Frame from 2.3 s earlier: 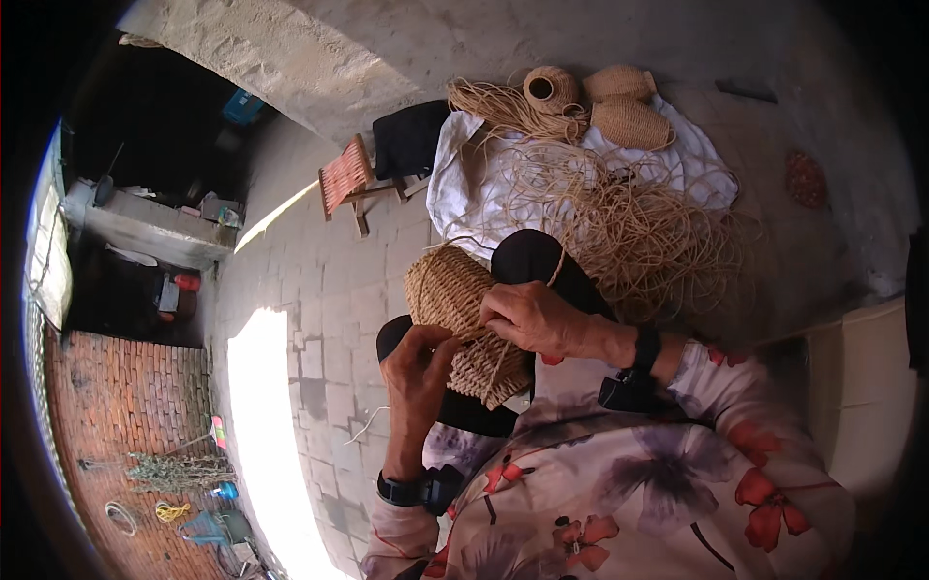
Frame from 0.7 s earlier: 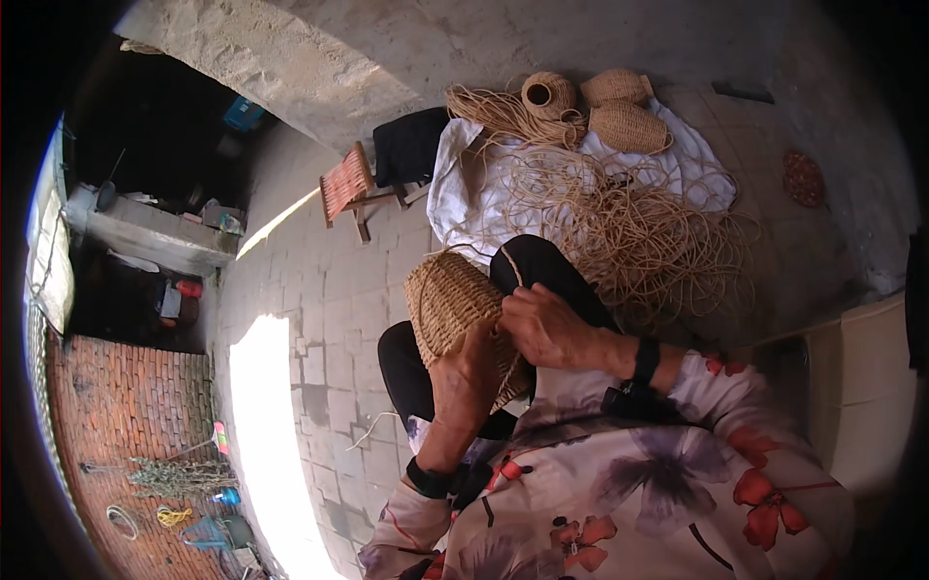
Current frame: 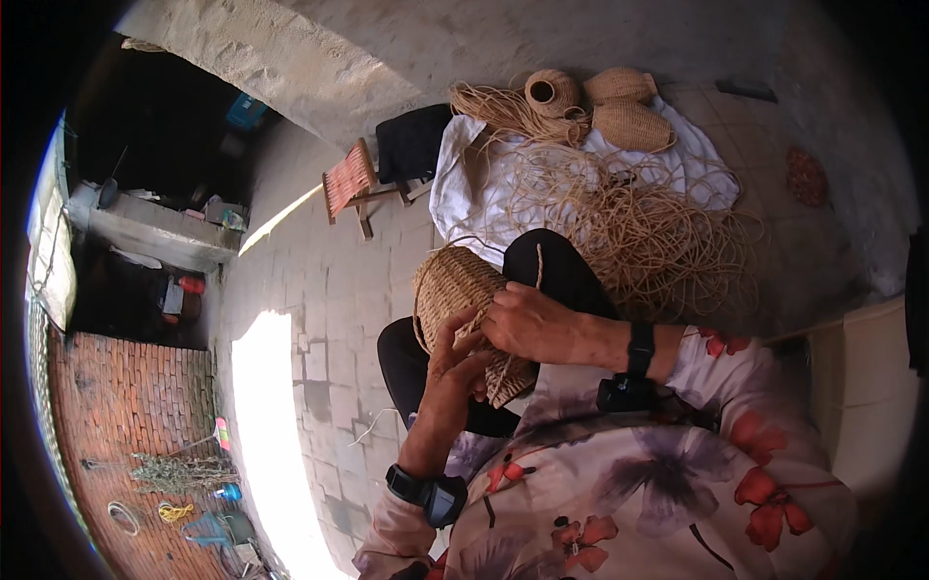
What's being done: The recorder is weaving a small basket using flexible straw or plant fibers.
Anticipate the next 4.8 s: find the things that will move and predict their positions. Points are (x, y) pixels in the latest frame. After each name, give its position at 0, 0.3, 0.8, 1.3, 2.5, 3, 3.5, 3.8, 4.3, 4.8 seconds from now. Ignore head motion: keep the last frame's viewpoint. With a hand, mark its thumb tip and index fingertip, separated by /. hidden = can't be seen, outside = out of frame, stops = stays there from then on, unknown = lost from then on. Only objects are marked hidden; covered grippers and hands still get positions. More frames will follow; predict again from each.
twisted straw weaving strand: (539, 271) (532, 295) (521, 300) (396, 374) (513, 319) (503, 318) (544, 262) (546, 284) (512, 276) (512, 267)
left hand: (486, 357)/(470, 311) (407, 356)/(393, 336) (419, 362)/(413, 358) (357, 390)/(354, 388) (426, 372)/(426, 364) (449, 365)/(449, 349) (426, 343)/(426, 338) (428, 359)/(429, 358) (431, 374)/(426, 369) (458, 360)/(454, 350)
right hand: (506, 337)/(501, 333) (570, 266)/(568, 261) (551, 285)/(558, 282) (544, 307)/(544, 296) (563, 271)/(560, 260) (536, 308)/(540, 300) (557, 413)/(556, 406) (665, 176)/(663, 161) (518, 377)/(528, 366) (485, 294)/(474, 309)

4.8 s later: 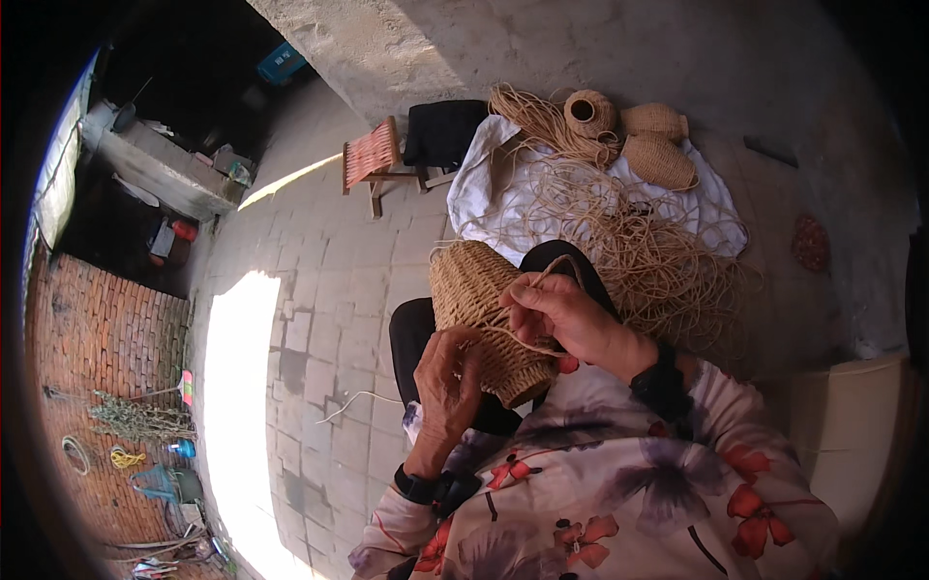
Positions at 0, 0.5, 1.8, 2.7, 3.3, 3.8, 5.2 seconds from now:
woven straw basket: (486, 315) (487, 316) (490, 315) (479, 289) (476, 297) (478, 296) (483, 291)
twisted straw weaving strand: (552, 267) (568, 298) (549, 263) (521, 288) (558, 279) (549, 274) (591, 309)
left hand: (479, 350)/(477, 339) (474, 345)/(475, 329) (484, 346)/(472, 294) (468, 346)/(451, 318) (500, 367)/(480, 337) (517, 371)/(496, 337) (493, 376)/(482, 337)
right hand: (521, 288)/(505, 301) (527, 319)/(519, 326) (506, 299)/(503, 306) (569, 250)/(558, 249) (539, 319)/(538, 318) (539, 317)/(540, 317) (531, 330)/(539, 333)

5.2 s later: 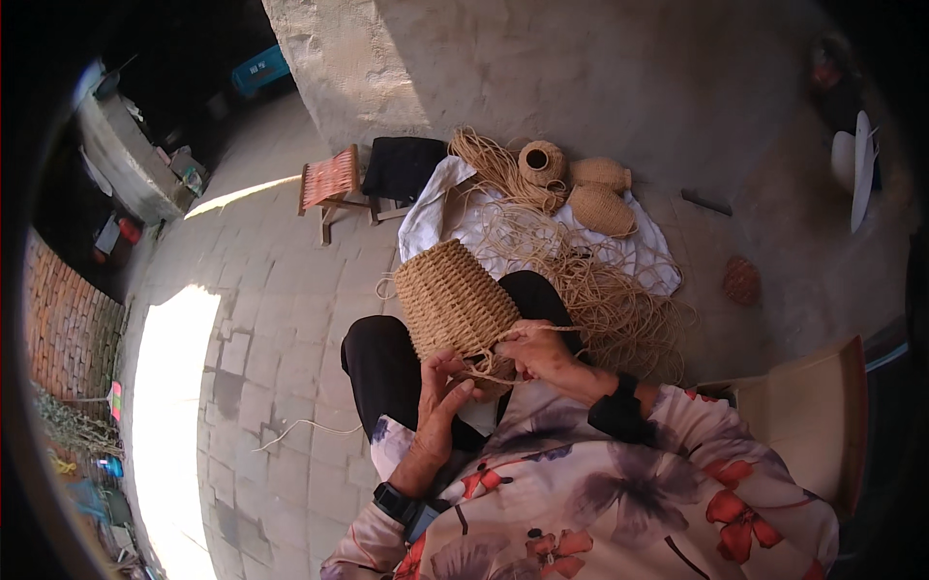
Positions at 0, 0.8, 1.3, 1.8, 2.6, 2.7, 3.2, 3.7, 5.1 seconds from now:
woven straw basket: (456, 309) (450, 328) stops
twisted straw weaving strand: (552, 329) (564, 330) (571, 314) (594, 356) (531, 309) (529, 310) (529, 307) (526, 308) (529, 316)
left hand: (469, 385)/(454, 351) (450, 383)/(442, 368) (458, 373)/(457, 364) (474, 378)/(463, 364) (494, 392)/(474, 369) (494, 393)/(473, 370) (496, 396)/(474, 369) stops
right hand: (497, 348)/(503, 352) (662, 291)/(663, 298) (654, 278)/(648, 276) (593, 287)/(587, 288) (507, 339)/(510, 345) (508, 342)/(510, 347) (511, 337)/(513, 342) (507, 343)/(512, 343) (509, 346)/(513, 349)

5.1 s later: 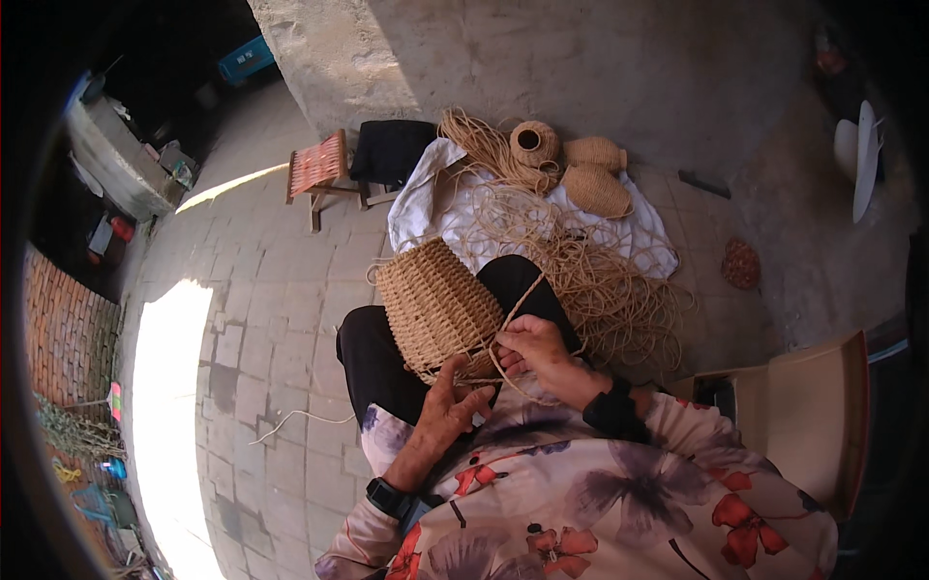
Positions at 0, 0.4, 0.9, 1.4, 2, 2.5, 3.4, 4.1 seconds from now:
twisted straw weaving strand: (520, 303) (509, 293) (556, 351) (484, 366) (532, 304) (533, 304) (505, 308) (521, 307)
left hand: (489, 393)/(465, 360) (490, 392)/(464, 360) (489, 383)/(468, 358) (448, 380)/(439, 359) (433, 367)/(426, 352) (459, 364)/(450, 339) (489, 391)/(464, 360) (490, 395)/(468, 360)
right hand: (499, 335)/(503, 337) (497, 337)/(494, 338) (487, 333)/(486, 338) (476, 329)/(482, 336) (641, 235)/(637, 238) (639, 240)/(635, 241) (504, 332)/(507, 334) (499, 337)/(505, 335)

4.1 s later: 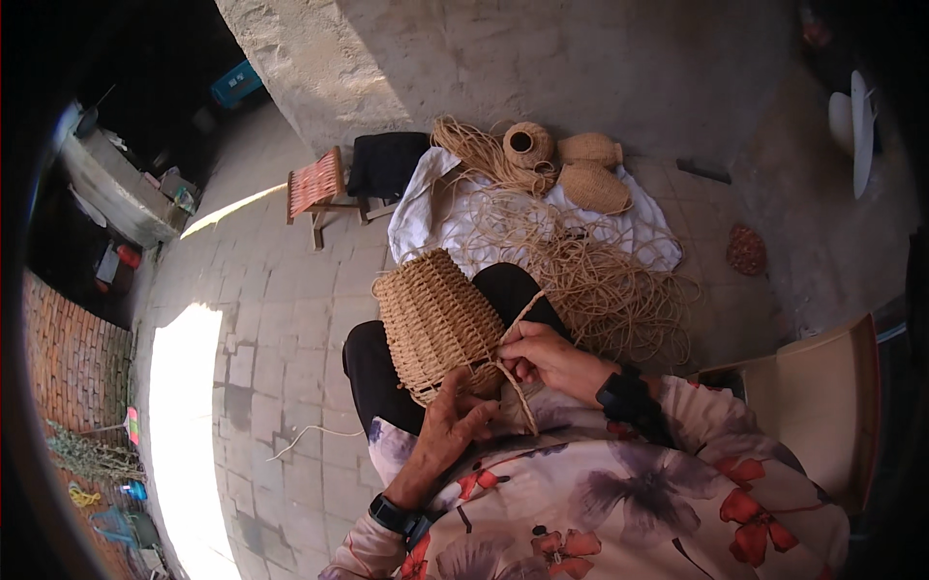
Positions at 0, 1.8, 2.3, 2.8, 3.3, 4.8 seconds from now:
twisted straw weaving strand: (518, 318) (492, 392) (441, 332) (440, 364) (536, 328) (495, 340)
left hand: (490, 407)/(468, 373) (444, 374)/(447, 367) (438, 371)/(443, 368) (406, 367)/(412, 372) (414, 370)/(421, 372) (477, 369)/(476, 354)
right hand: (498, 348)/(504, 346) (515, 349)/(509, 335) (485, 352)/(484, 347) (491, 339)/(491, 333) (623, 303)/(620, 300) (508, 338)/(514, 333)

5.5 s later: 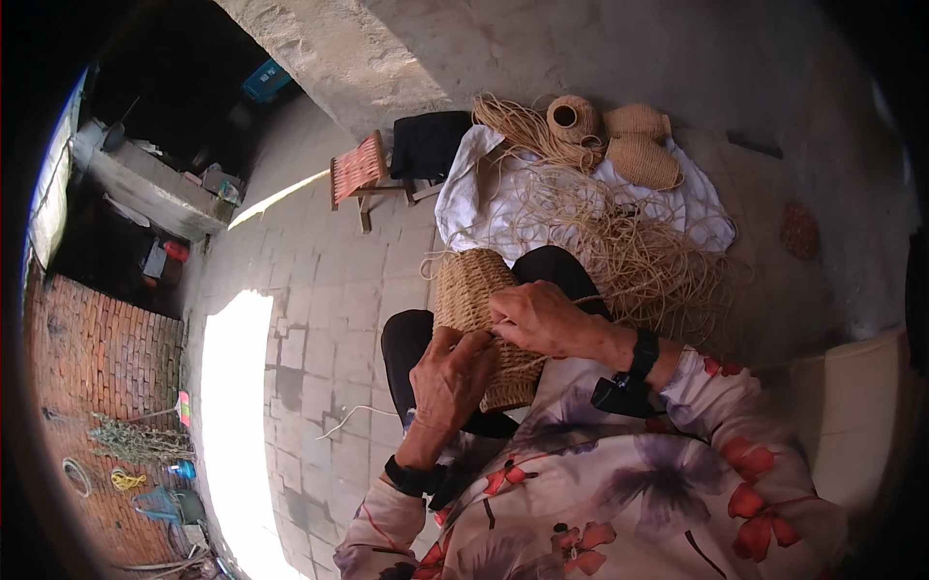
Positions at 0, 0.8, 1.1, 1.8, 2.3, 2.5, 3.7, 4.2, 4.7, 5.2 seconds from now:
twisted straw weaving strand: (493, 329) (520, 345) (541, 382) (464, 437) (379, 403) (401, 391) (587, 271) (517, 276) (443, 294) (497, 411)
left hand: (492, 358)/(486, 342) (488, 344)/(489, 310) (498, 350)/(493, 307) (459, 387)/(463, 356) (404, 357)/(416, 361) (330, 358)/(330, 353) (502, 359)/(508, 340) (485, 368)/(478, 353) (474, 353)/(465, 338) (477, 357)/(475, 352)
right hand: (502, 326)/(506, 317) (518, 319)/(520, 322) (514, 330)/(518, 326) (524, 326)/(517, 315) (497, 334)/(510, 322) (527, 303)/(528, 304) (542, 316)/(544, 317) (501, 322)/(505, 320) (483, 354)/(478, 342) (502, 349)/(501, 343)

